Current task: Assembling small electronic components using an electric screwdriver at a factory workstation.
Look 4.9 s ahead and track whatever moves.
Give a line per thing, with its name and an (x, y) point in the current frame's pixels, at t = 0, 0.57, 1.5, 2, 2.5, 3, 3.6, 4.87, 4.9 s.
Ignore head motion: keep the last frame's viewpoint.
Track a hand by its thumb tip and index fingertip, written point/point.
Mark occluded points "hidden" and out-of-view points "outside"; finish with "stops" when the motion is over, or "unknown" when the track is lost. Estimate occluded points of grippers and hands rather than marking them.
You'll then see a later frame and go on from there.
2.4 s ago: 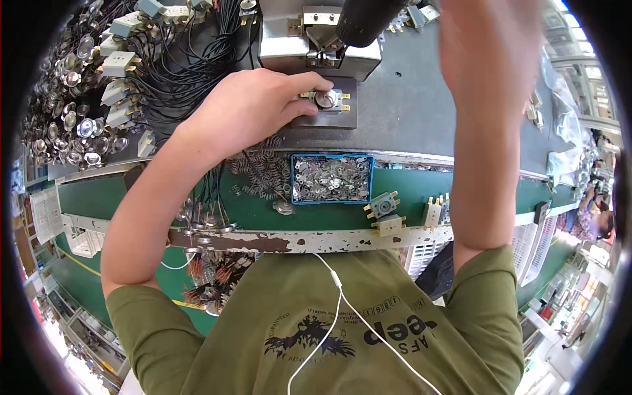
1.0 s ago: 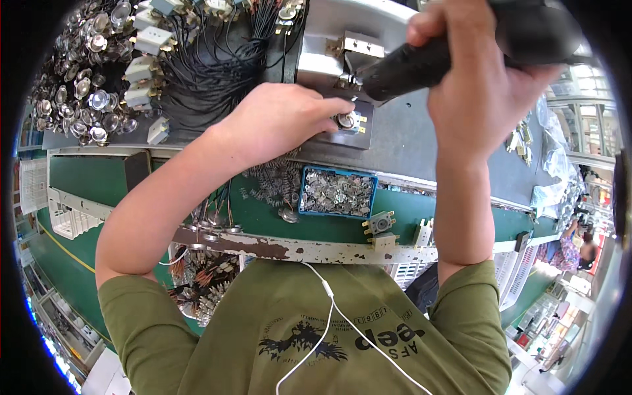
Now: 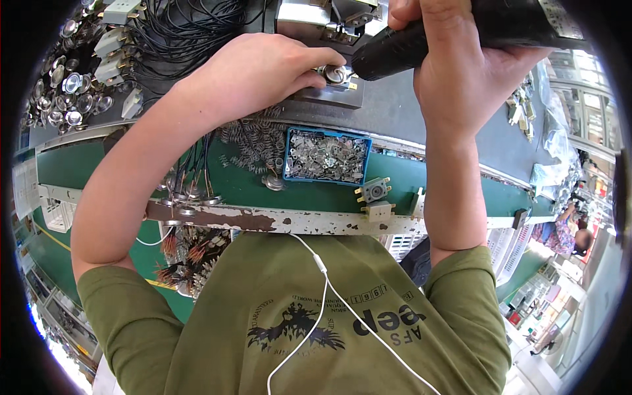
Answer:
black electric screwdriver: (464, 32) (465, 73) outside outside outside outside (485, 5) outside outside
left hand: (319, 85)/(332, 63) (322, 110)/(334, 100) (321, 155)/(325, 152) (309, 126)/(315, 123) (319, 90)/(312, 79) (312, 90)/(305, 80) (307, 86)/(305, 81) (313, 89)/(304, 65) (312, 91)/(304, 67)
right hand: outside (479, 16)/(505, 3) unknown

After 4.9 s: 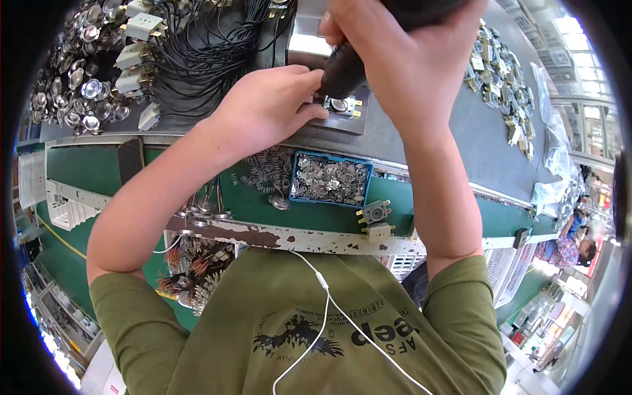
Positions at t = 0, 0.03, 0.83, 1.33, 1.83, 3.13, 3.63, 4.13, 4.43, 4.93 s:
black electric screwdriver: (390, 20) (387, 21) (473, 48) (469, 22) stops
thermostat assembly with metal cap and black lead: (341, 105) (341, 105) (355, 109) hidden hidden hidden hidden hidden hidden hidden
grey thermostat housing with brass terminals: hidden hidden hidden hidden hidden (377, 112) (339, 99) stops
round metal capsule with black lead: (279, 201) (279, 201) (279, 201) (279, 201) (279, 201) (279, 201) (279, 201) (277, 199) (328, 118) (353, 174)
left hand: (318, 115)/(310, 92) (318, 117)/(310, 94) (338, 124)/(349, 105) outside (249, 108)/(241, 101) (248, 81)/(254, 62) (263, 94)/(276, 68) (232, 73)/(241, 50) (242, 86)/(254, 66) (249, 76)/(249, 63)
right hand: outside outside outside (482, 43)/(528, 27) (500, 130)/(552, 119) (378, 121)/(361, 83) (338, 113)/(333, 86) (268, 182)/(282, 169) (316, 126)/(313, 113) (333, 174)/(317, 165)

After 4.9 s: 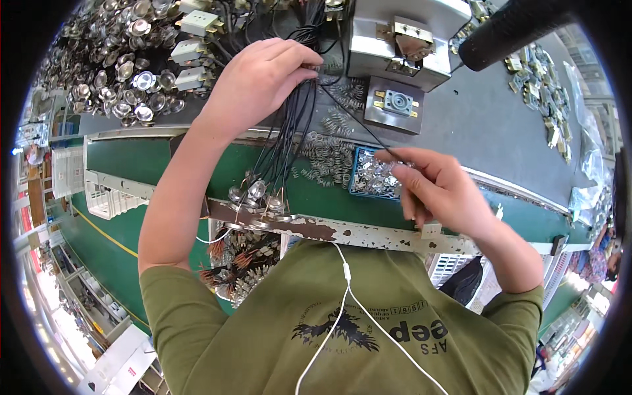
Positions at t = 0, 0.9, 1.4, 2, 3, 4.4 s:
black electric screwdriver: (513, 30) (513, 30) (513, 30) (513, 30) (513, 30) (494, 50)
round metal capsule with black lead: (413, 170) (441, 165) (434, 140) (424, 126) (412, 124) (398, 100)
left hand: (311, 74)/(311, 61) (390, 104)/(392, 97) (369, 134)/(376, 123) (363, 121)/(364, 111) (379, 139)/(369, 116) (378, 109)/(388, 89)
right hand: (394, 170)/(376, 161) (419, 171)/(423, 146) (424, 150)/(415, 131) (424, 133)/(417, 108) (411, 136)/(410, 99) unknown

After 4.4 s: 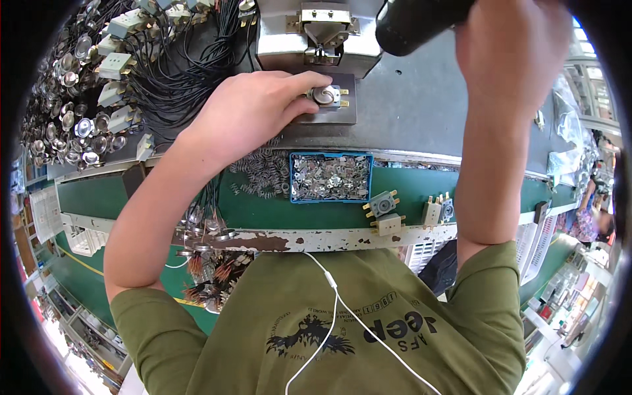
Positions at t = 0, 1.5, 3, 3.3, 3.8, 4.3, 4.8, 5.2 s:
black electric screwdriver: (434, 18) outside (369, 65) (449, 59) outside outside outside outside
left hand: (310, 108)/(319, 83) (310, 110)/(321, 83) (310, 105)/(321, 81) (306, 178)/(306, 175) (318, 179)/(323, 170) (315, 180)/(320, 171) (315, 175)/(324, 165) (295, 136)/(297, 128)

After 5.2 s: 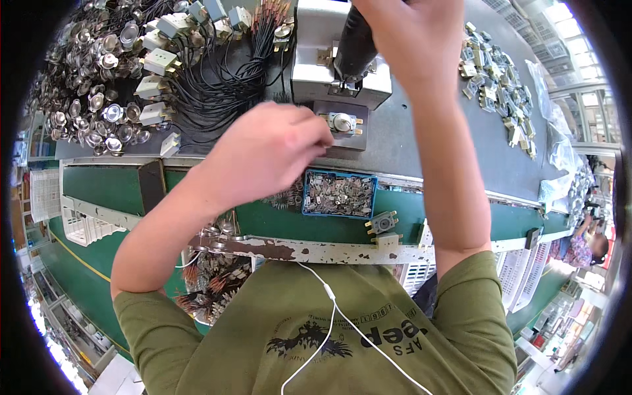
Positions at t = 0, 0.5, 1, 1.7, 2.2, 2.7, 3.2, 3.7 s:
black electric screwdriver: (361, 35) (457, 68) (392, 49) (359, 70) (452, 70) (422, 64) stops
grey thermostat housing with brass terminals: (343, 123) (343, 123) (343, 123) (343, 123) (348, 125) (308, 86) hidden hidden
grey thermostat housing with brass terminals: hidden hidden hidden hidden hidden hidden (466, 93) (445, 115)
left hand: (314, 154)/(317, 146) (325, 132)/(321, 127) (318, 134)/(319, 128) (323, 133)/(315, 114) (335, 140)/(339, 116) (293, 114)/(338, 93) (172, 67)/(176, 37) (255, 170)/(256, 157)
right hand: outside (388, 12)/outside (330, 23)/outside (298, 43)/outside outside (492, 47)/(558, 47) (460, 93)/(467, 80) (449, 126)/(456, 90)

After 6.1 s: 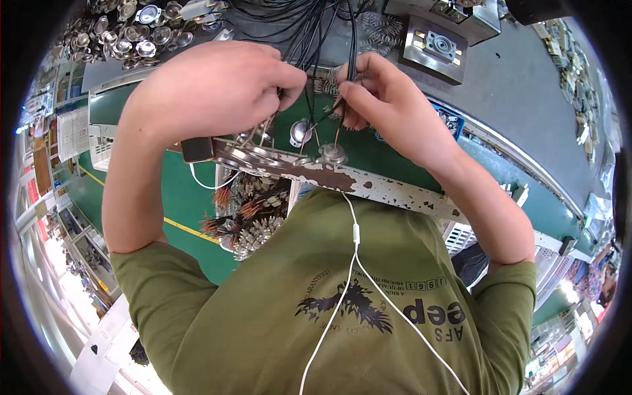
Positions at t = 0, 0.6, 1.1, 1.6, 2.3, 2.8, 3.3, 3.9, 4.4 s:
round metal capsule with black lead: (333, 154) (361, 163) (387, 171) (390, 164) (463, 125) (472, 128) (475, 125) (470, 86) (496, 63)
left hand: (266, 97)/(271, 98) (299, 80)/(320, 75) outside outside (427, 43)/(435, 34) (434, 49)/(434, 44) (434, 89)/(437, 67) (409, 63)/(430, 56) (417, 79)/(433, 70)
right hand: (341, 89)/(341, 83) (345, 117)/(350, 86) (377, 110)/(354, 84) (369, 116)/(349, 85) (442, 122)/(439, 82) (451, 140)/(466, 92) (462, 135)/(471, 101) (475, 85)/(449, 60) (483, 82)/(480, 53)

